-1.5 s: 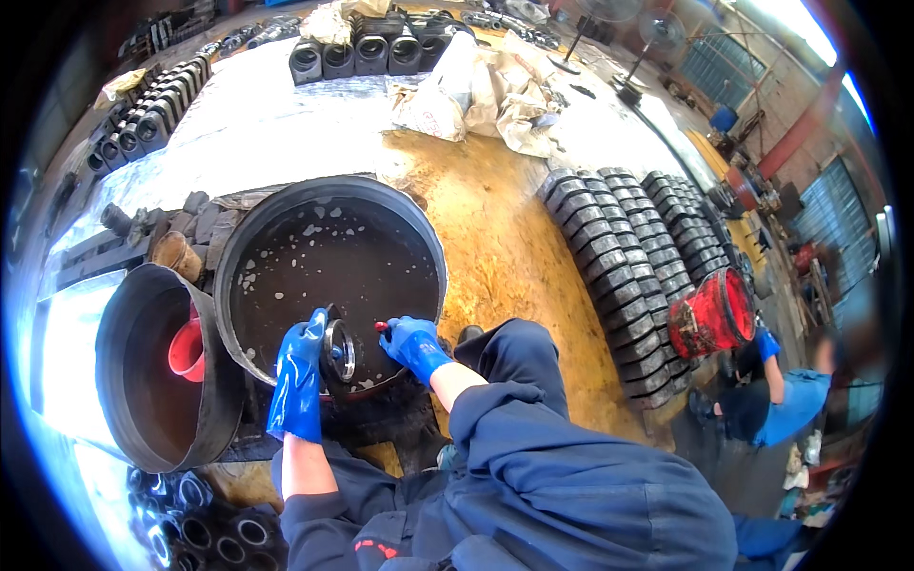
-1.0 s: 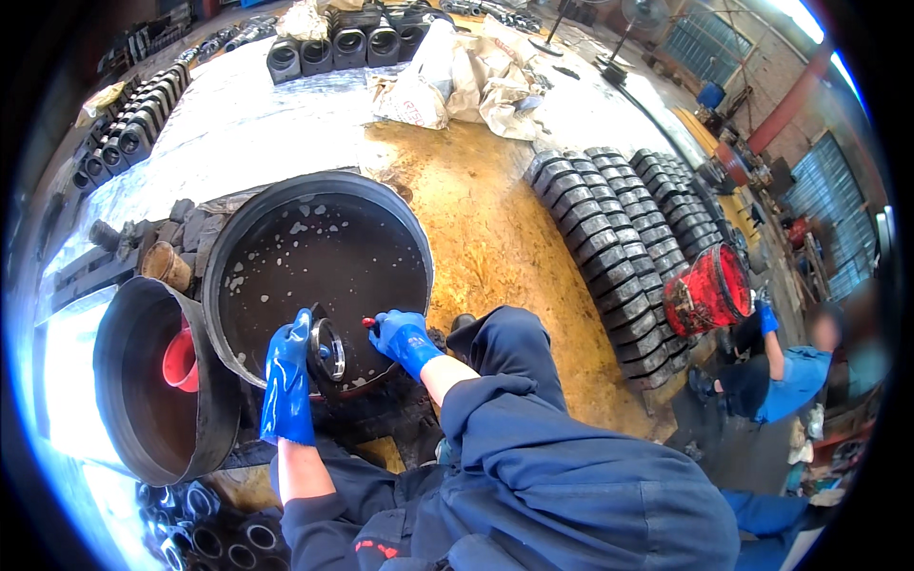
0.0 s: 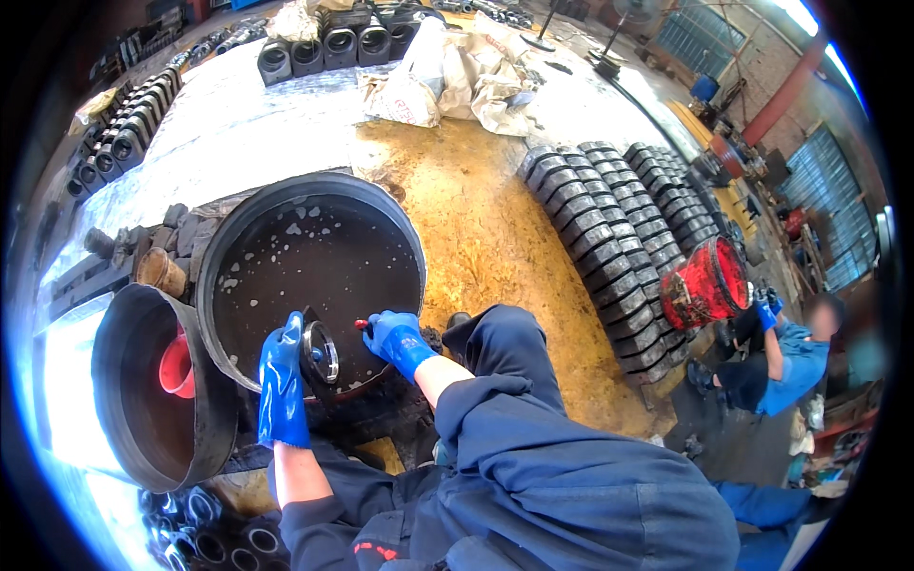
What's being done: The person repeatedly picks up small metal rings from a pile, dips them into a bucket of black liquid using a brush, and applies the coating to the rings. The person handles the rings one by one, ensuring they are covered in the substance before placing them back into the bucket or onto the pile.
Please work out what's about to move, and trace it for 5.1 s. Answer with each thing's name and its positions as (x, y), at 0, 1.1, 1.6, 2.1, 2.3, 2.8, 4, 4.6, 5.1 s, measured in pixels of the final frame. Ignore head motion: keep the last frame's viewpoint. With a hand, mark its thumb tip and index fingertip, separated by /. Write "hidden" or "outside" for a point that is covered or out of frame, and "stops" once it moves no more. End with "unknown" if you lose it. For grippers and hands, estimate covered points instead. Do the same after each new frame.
black metal flange with shiny ring: (320, 353) (311, 352) (307, 353) (304, 353) (302, 354) (303, 355) (310, 355) (296, 361) (298, 360)
brush with red-tipped black handle: (366, 327) (358, 327) (350, 328) (348, 327) (347, 328) (347, 329) (364, 324) stops
left hand: (292, 316)/(302, 334) (278, 315)/(293, 330) (275, 317)/(288, 329) (275, 317)/(288, 329) (275, 318)/(288, 329) (274, 320)/(288, 331) (275, 322)/(287, 333) (243, 341)/(267, 341) (248, 338)/(272, 340)

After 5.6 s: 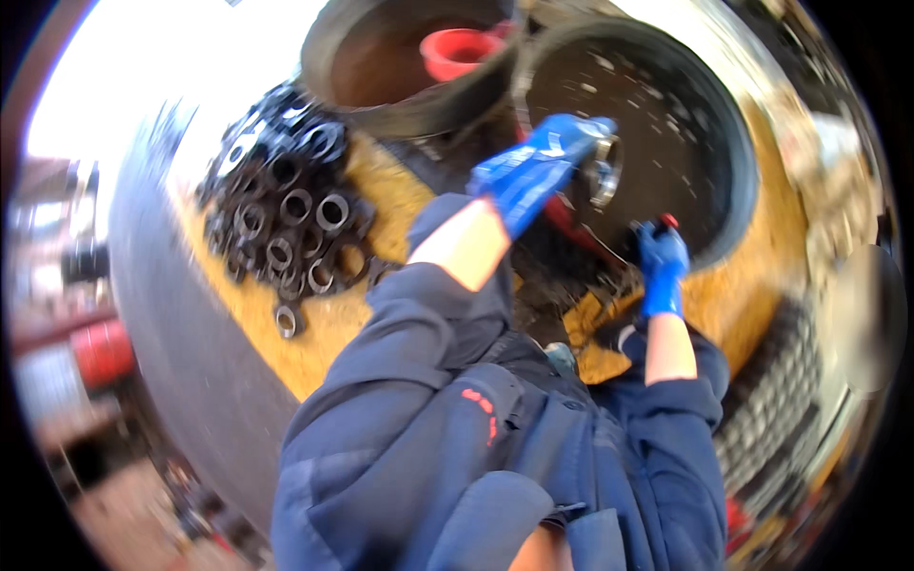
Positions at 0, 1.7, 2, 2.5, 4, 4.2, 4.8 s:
brush with red-tipped black handle: (661, 228) (719, 194) (751, 198) (772, 229) (758, 193) (761, 200) (723, 190)
left hand: (605, 132)/(601, 127) (617, 115)/(599, 108) (656, 114)/(630, 94) (673, 171)/(666, 164) (648, 207)/(647, 196) (653, 208)/(651, 198) (641, 149)/(636, 138)
right hand: (645, 218)/(652, 224) (721, 187)/(709, 193) (755, 189)/(743, 193) (765, 199)/(749, 203) (766, 191)/(747, 193) (765, 192)/(750, 194) (723, 183)/(715, 182)

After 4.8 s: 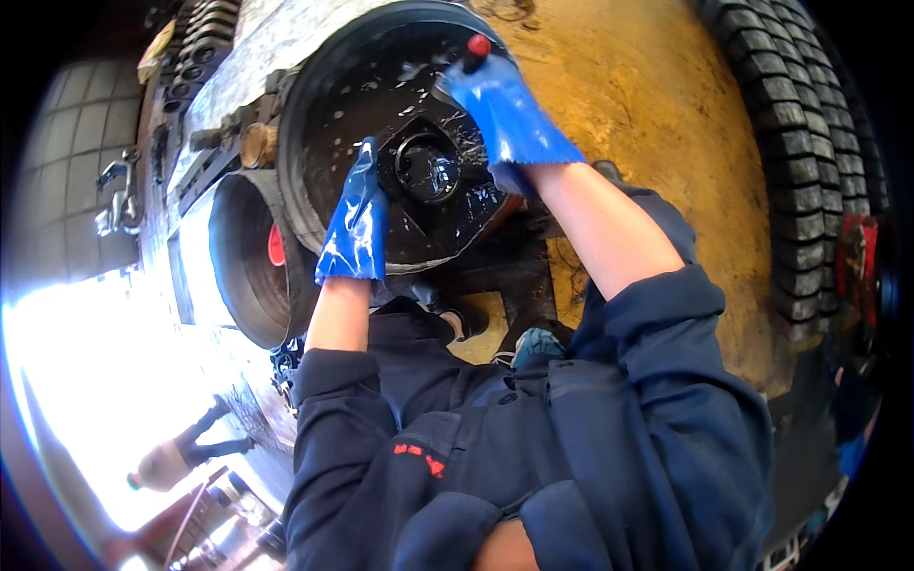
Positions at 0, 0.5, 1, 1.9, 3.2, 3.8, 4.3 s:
black metal flange with shiny ring: (424, 168) (382, 212) (396, 209) (398, 209) (386, 220) (389, 212) (393, 217)
brush with red-tipped black handle: (463, 70) (381, 150) (420, 142) (380, 162) (390, 203) (414, 179) (416, 217)
left hand: (385, 161)/(384, 150) (348, 206)/(344, 197) (359, 224)/(353, 213) (355, 239)/(351, 225) (341, 188)/(360, 202) (365, 183)/(368, 188) (365, 181)/(372, 185)
right hand: (447, 73)/(453, 75) (368, 164)/(375, 169) (404, 144)/(417, 148) (380, 189)/(386, 196) (393, 210)/(370, 198) (400, 187)/(414, 194) (408, 200)/(385, 198)

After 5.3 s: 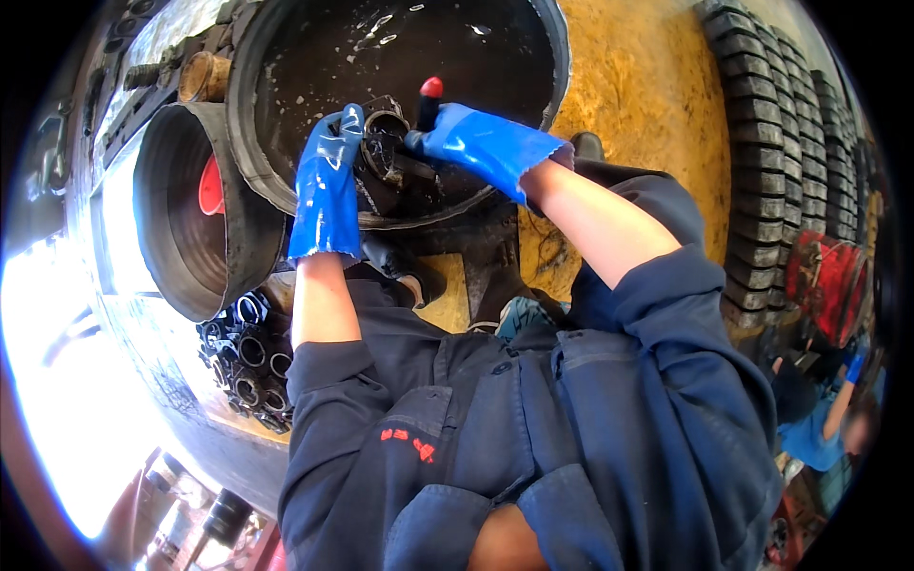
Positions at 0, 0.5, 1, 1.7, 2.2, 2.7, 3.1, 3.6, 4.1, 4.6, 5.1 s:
black metal flange with shiny ring: (383, 147) (375, 137) (376, 125) (371, 156) (382, 157) (394, 132) (392, 136) (398, 146) (395, 147) (392, 137) (376, 156)
brush with red-tipped black handle: (424, 126) (427, 114) (399, 133) (394, 150) (422, 130) (420, 115) (448, 93) (416, 94) (435, 164) (439, 104) (444, 99)
left hand: (366, 107)/(356, 113) (390, 145)/(356, 121) (378, 130)/(353, 113) (341, 119)/(346, 115) (375, 115)/(389, 116) (399, 150)/(373, 122) (369, 135)/(356, 112) (351, 170)/(349, 137) (353, 154)/(349, 122) (361, 113)/(351, 109) (343, 124)/(344, 127)
right hand: (409, 146)/(416, 139) (415, 132)/(426, 137) (416, 130)/(413, 118) (422, 155)/(409, 137) (415, 162)/(430, 156) (417, 141)/(426, 134) (438, 119)/(449, 115) (398, 108)/(405, 115) (447, 182)/(439, 172) (419, 126)/(432, 130) (437, 109)/(439, 102)

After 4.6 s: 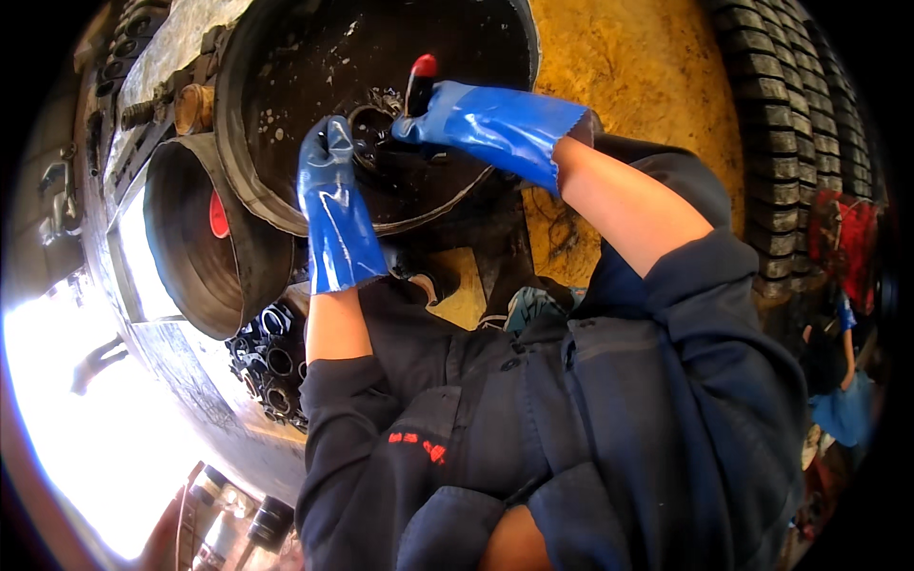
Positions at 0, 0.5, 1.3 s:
black metal flange with shiny ring: (374, 143) (362, 164) (376, 167)
brush with red-tipped black handle: (416, 103) (423, 96) (383, 128)
left hand: (338, 126)/(332, 121) (322, 139)/(327, 140) (344, 143)/(343, 141)
right hand: (397, 129)/(415, 129) (416, 108)/(419, 100) (380, 152)/(396, 155)

